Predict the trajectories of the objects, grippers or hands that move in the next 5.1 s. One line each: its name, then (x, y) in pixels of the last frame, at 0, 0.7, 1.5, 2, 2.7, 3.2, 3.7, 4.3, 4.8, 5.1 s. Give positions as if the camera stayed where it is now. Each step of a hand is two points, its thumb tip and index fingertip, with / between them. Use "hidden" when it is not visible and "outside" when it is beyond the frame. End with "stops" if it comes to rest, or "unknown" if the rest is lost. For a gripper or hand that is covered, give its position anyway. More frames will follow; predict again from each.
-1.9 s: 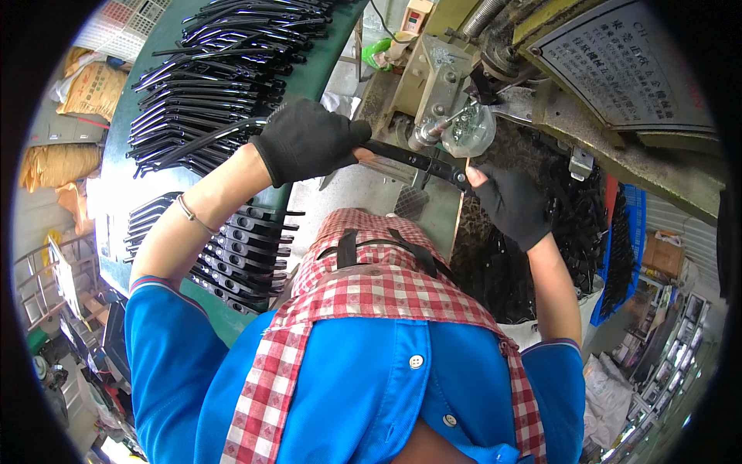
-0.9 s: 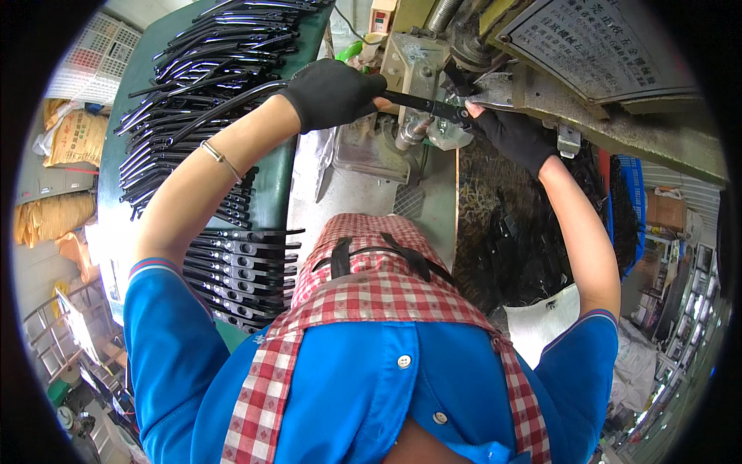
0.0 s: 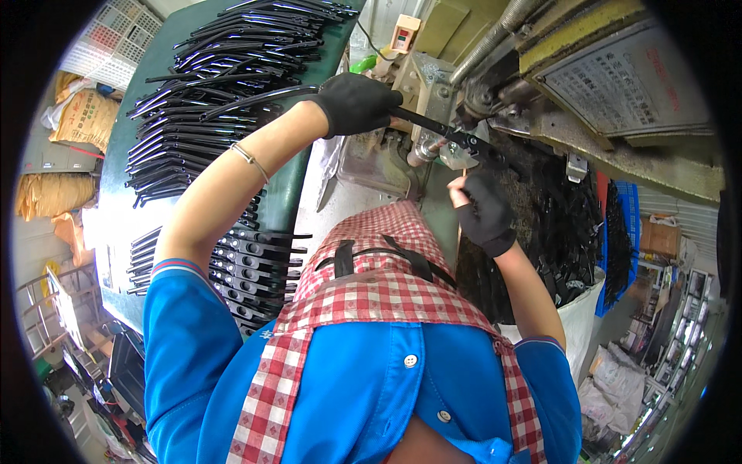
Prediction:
black bent wiper arm: (357, 101) (190, 224) (191, 236) (224, 230) (224, 230) hidden hidden hidden hidden hidden
black bent wiper arm: hidden hidden hidden hidden (292, 154) (328, 150) (348, 134) (359, 94) (356, 92) (351, 100)
short black wiper hinge head: hidden hidden hidden hidden (508, 193) (481, 185) (485, 162) (488, 143) (483, 155) (483, 151)
left hand: (390, 122)/(388, 107) (220, 216)/(224, 209) (209, 221)/(209, 210) (200, 214)/(200, 205) (326, 162)/(335, 141) (389, 172)/(368, 157) (402, 153)/(386, 137) (414, 122)/(406, 105) (397, 116)/(396, 101) (389, 124)/(391, 106)
right hand: (458, 190)/(456, 186) (457, 138)/(460, 136) (487, 120)/(488, 118) (494, 166)/(496, 157) (504, 198)/(514, 182) (468, 201)/(479, 175) (470, 173)/(487, 153) (469, 156)/(483, 135) (474, 158)/(483, 145) (447, 190)/(446, 186)

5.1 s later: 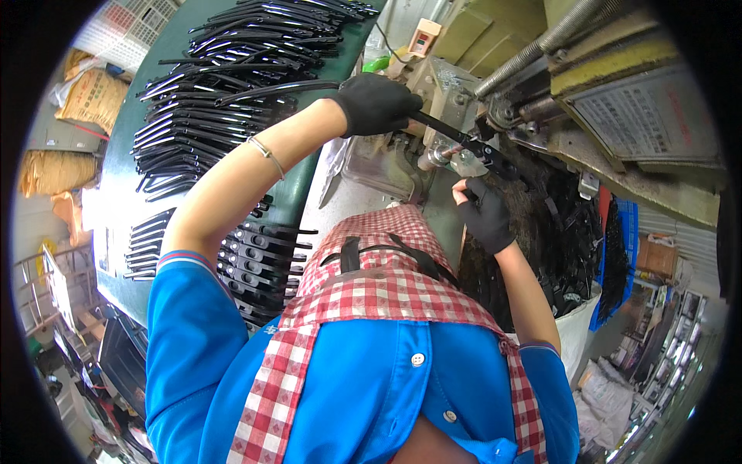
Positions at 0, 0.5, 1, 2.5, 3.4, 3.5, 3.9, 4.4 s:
black bent wiper arm: (371, 99) (329, 131) (191, 245) hidden hidden hidden hidden hidden
black bent wiper arm: hidden hidden hidden (356, 159) (360, 161) (358, 161) (351, 140) (366, 118)
short black wiper hinge head: (496, 161) (473, 156) (277, 244) hidden hidden hidden hidden hidden
short black wiper hinge head: hidden hidden hidden (535, 198) (514, 203) (510, 200) (499, 191) (505, 158)
left hand: (407, 127)/(410, 109) (388, 144)/(400, 134) (195, 254)/(196, 253) (401, 174)/(394, 159) (410, 183)/(390, 169) (406, 181)/(386, 169) (392, 162)/(374, 148) (408, 137)/(393, 123)
right hand: (457, 196)/(456, 192) (463, 149)/(467, 145) (486, 139)/(481, 137) (576, 200)/(567, 205) (555, 195)/(549, 213) (547, 188)/(539, 199) (488, 198)/(505, 181) (489, 171)/(502, 150)

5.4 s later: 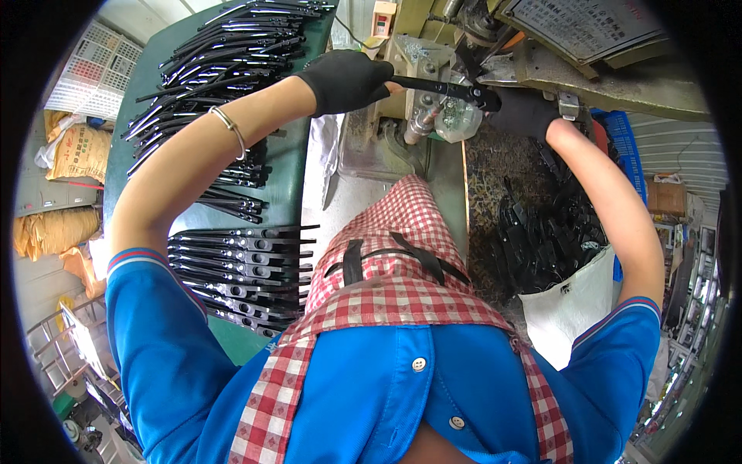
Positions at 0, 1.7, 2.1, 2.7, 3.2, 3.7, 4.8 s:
black bent wiper arm: (342, 77) (338, 91) (349, 91) (198, 253) (202, 258) (225, 240) (225, 240)
short black wiper hinge head: (486, 99) (480, 120) (473, 107) (282, 245) (280, 235) stops
left hand: (392, 93)/(377, 83) (369, 101)/(367, 92) (395, 107)/(405, 85) (213, 253)/(214, 252) (209, 259)/(205, 252) (222, 207)/(221, 195) (216, 211)/(215, 197)
right hand: (482, 118)/(481, 90) (468, 175)/(473, 170) (455, 138)/(459, 136) (450, 116)/(456, 115) (451, 113)/(454, 111) (446, 119)/(444, 115) (473, 100)/(472, 109)

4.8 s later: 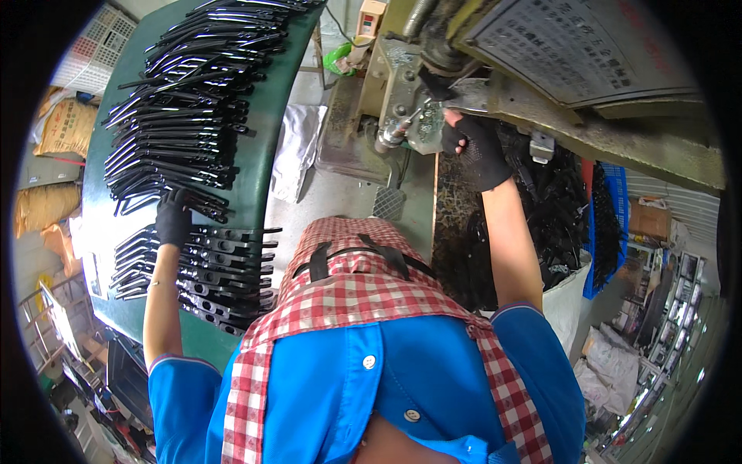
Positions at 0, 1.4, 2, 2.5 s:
black bent wiper arm: (172, 200) (298, 150) (311, 107) (318, 83)
short black wiper hinge head: hidden (467, 158) (464, 124) (460, 120)
left hand: (187, 204)/(186, 191) (354, 158)/(339, 147) (366, 114)/(357, 101) (369, 105)/(358, 90)
right hand: (450, 115)/(447, 123) (464, 153)/(458, 143) (473, 122)/(462, 114) (476, 122)/(461, 120)

